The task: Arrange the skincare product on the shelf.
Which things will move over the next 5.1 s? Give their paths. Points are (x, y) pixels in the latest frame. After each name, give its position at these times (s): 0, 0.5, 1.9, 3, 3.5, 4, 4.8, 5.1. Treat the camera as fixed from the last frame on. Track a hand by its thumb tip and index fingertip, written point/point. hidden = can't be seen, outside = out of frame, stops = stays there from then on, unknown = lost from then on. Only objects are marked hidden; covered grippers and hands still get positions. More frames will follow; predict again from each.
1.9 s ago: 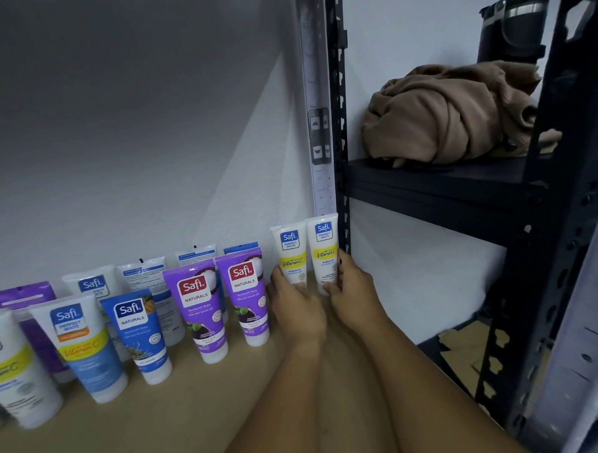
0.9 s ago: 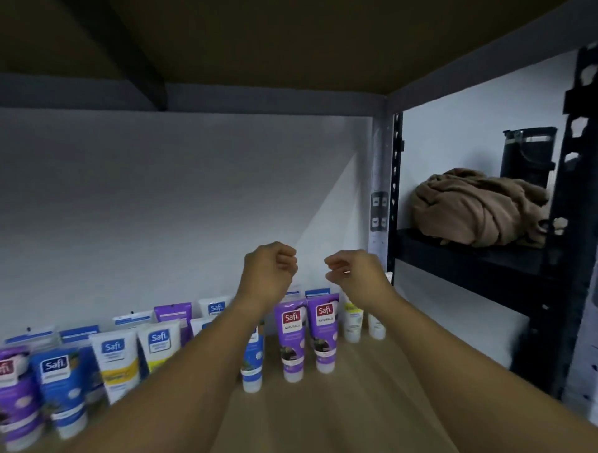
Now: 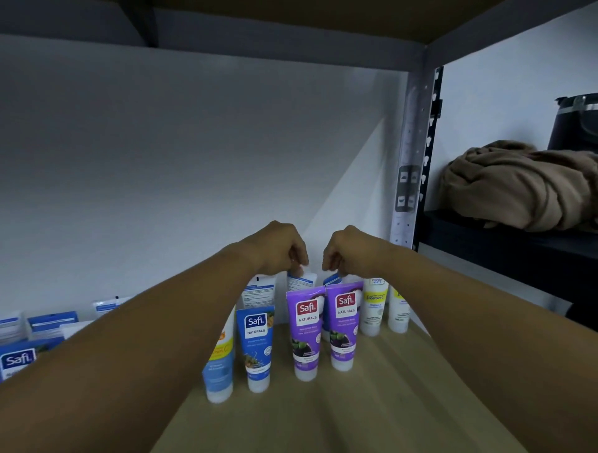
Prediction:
white and light-blue Safi tube: (110, 305) (110, 305) hidden hidden hidden hidden (120, 305) (124, 304)
left hand: (302, 267)/(305, 260) (316, 268)/(303, 259) (226, 274)/(233, 266) (215, 284)/(224, 277) (214, 282)/(223, 275) (212, 283)/(223, 277) (109, 301)/(129, 293) (112, 296)/(131, 292)
right hand: (339, 271)/(327, 268) (320, 272)/(335, 260) (270, 264)/(260, 255) (245, 271)/(254, 255) (251, 281)/(250, 268) (254, 282)/(245, 272) (161, 289)/(152, 286) (167, 285)/(156, 288)

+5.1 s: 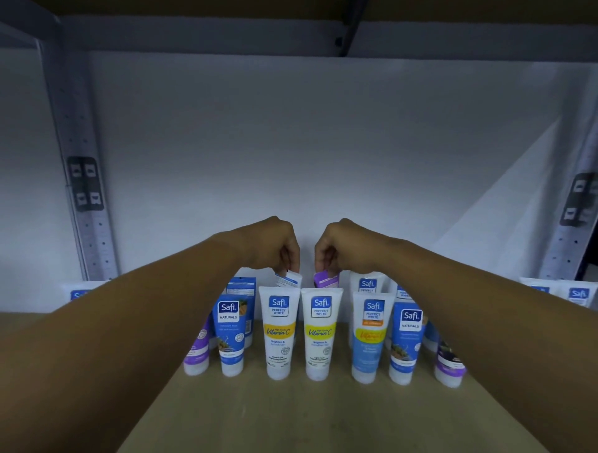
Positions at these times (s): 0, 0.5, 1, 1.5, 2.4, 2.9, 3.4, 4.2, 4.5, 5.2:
white and light-blue Safi tube: hidden hidden hidden hidden (205, 275) (205, 278) (201, 277) (201, 275) (203, 275) (182, 221)
blue Safi Naturals tube: (242, 286) (242, 286) (242, 286) (242, 286) (237, 285) (237, 286) (235, 286) (231, 283) (231, 283) (221, 225)
left hand: (282, 270)/(294, 269) (304, 267)/(286, 261) (296, 276)/(300, 263) (292, 273)/(299, 263) (203, 267)/(216, 261) (203, 266)/(212, 266) (217, 255)/(193, 255) (207, 269)/(210, 259) (198, 274)/(207, 265) (174, 191)/(185, 178)
right hand: (326, 269)/(317, 269) (313, 268)/(330, 263) (321, 277)/(328, 265) (320, 271)/(315, 259) (242, 272)/(231, 262) (237, 273)/(231, 276) (219, 268)/(238, 268) (243, 282)/(242, 264) (232, 279)/(235, 264) (230, 199)/(232, 189)

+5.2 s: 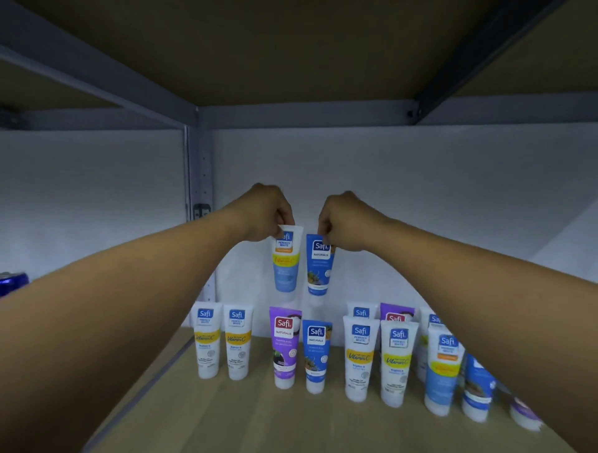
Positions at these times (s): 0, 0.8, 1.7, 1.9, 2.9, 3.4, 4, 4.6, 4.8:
white and light-blue Safi tube: (286, 259) (291, 420) (290, 421) (287, 422) (133, 430) (130, 428) (176, 417) (252, 392) (256, 381)
blue Safi Naturals tube: (320, 263) outside outside outside (154, 411) (140, 391) (130, 417) stops
left hand: (282, 235)/(288, 225) (282, 402)/(298, 383) outside outside outside outside outside outside/(240, 439) (262, 452)/(246, 417)
right hand: (324, 242)/(324, 233) (398, 409)/(389, 404) outside outside (157, 442)/(169, 408) (145, 424)/(156, 393) outside outside outside

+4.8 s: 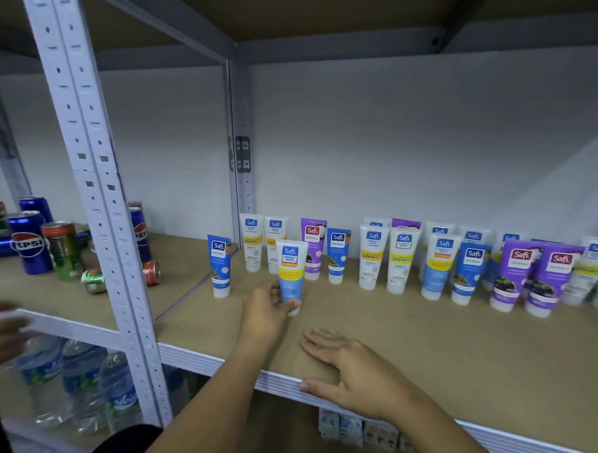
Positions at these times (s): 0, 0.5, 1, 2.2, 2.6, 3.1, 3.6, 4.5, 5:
white and light-blue Safi tube: (291, 276) (294, 272) (295, 269) (295, 262) stops
purple Safi Naturals tube: (313, 248) (313, 248) (313, 248) (314, 246) (334, 226) (349, 310) (349, 310) (290, 307) (219, 293)
blue Safi Naturals tube: (337, 255) (337, 255) (337, 255) (337, 247) (361, 227) (397, 320) (400, 323) (334, 312) (259, 283)
left hand: (299, 304)/(287, 286) (301, 300)/(292, 280) (306, 297)/(296, 275) (313, 214)/(318, 213) (336, 183)/(341, 181) (346, 262)/(358, 262) (355, 290)/(350, 263) (297, 346)/(286, 310) (222, 330)/(218, 303)
right hand: (300, 384)/(298, 332) (301, 382)/(298, 331) (298, 381)/(297, 328) (333, 223)/(336, 214) (361, 194)/(360, 187) (399, 280)/(394, 274) (399, 305)/(400, 285) (324, 352)/(333, 326) (253, 315)/(260, 297)

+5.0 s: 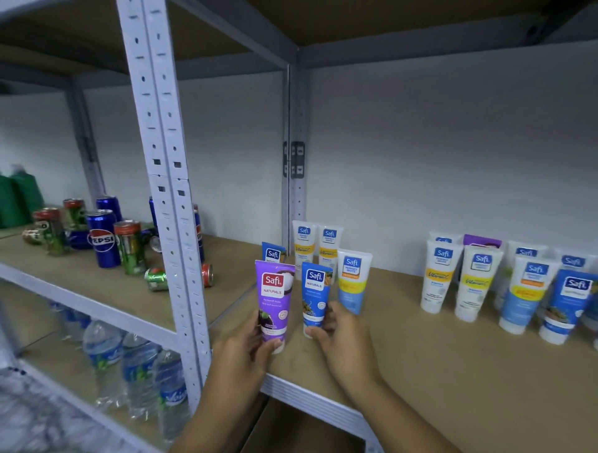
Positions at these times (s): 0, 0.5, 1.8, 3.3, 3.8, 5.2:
purple Safi Naturals tube: (274, 305) (274, 297) (341, 321) (467, 315) (478, 318) (491, 315)
blue Safi Naturals tube: (315, 297) (302, 281) stops
white Safi tube with orange-yellow band: (438, 276) (438, 276) (438, 276) (438, 276) (438, 276) (446, 223)
white Safi tube with lime-yellow band: (476, 283) (476, 283) (476, 283) (476, 283) (476, 283) (505, 224)
left hand: (277, 344)/(274, 316) (281, 335)/(269, 298) (343, 365)/(330, 323) (463, 358)/(447, 325) (471, 339)/(447, 306) (454, 185)/(456, 177)
right hand: (307, 330)/(314, 311) (292, 307)/(301, 287) (372, 424)/(362, 371) outside/(461, 400) (499, 448)/(471, 388) (524, 173)/(512, 171)

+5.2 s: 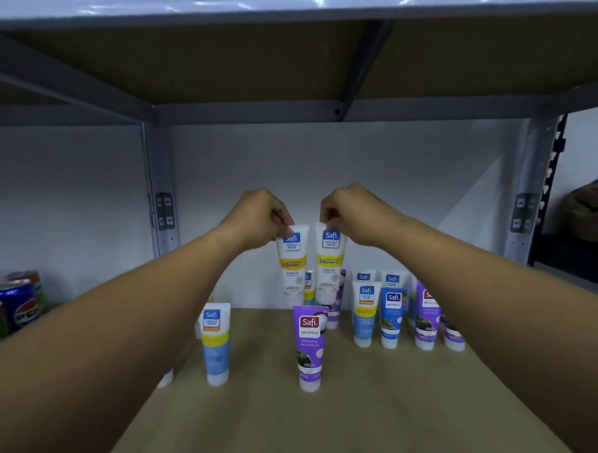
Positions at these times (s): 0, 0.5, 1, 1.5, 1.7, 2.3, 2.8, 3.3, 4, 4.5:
white Safi tube with orange-yellow band: (292, 264) (282, 332) (288, 397) (287, 392) (306, 391) (378, 371) (395, 354) stops
white Safi tube with lime-yellow band: (329, 262) (327, 333) (336, 403) (337, 397) (349, 394) (432, 379) (442, 374) (442, 374) (443, 374) (455, 366)
left hand: (287, 233)/(288, 227) (277, 290)/(278, 282) (287, 350)/(288, 344) (296, 441)/(287, 404) (312, 445)/(303, 405) (388, 418)/(376, 385) (405, 395)/(391, 365) (406, 393)/(392, 364) (399, 392)/(380, 363) outside/(450, 427)
right hand: (332, 222)/(325, 220) (327, 280)/(320, 276) (333, 354)/(326, 345) (328, 451)/(340, 416) (342, 445)/(351, 413) (427, 421)/(433, 394) (441, 416)/(446, 385) (442, 417)/(446, 386) (443, 416)/(444, 385) (455, 402)/(453, 377)

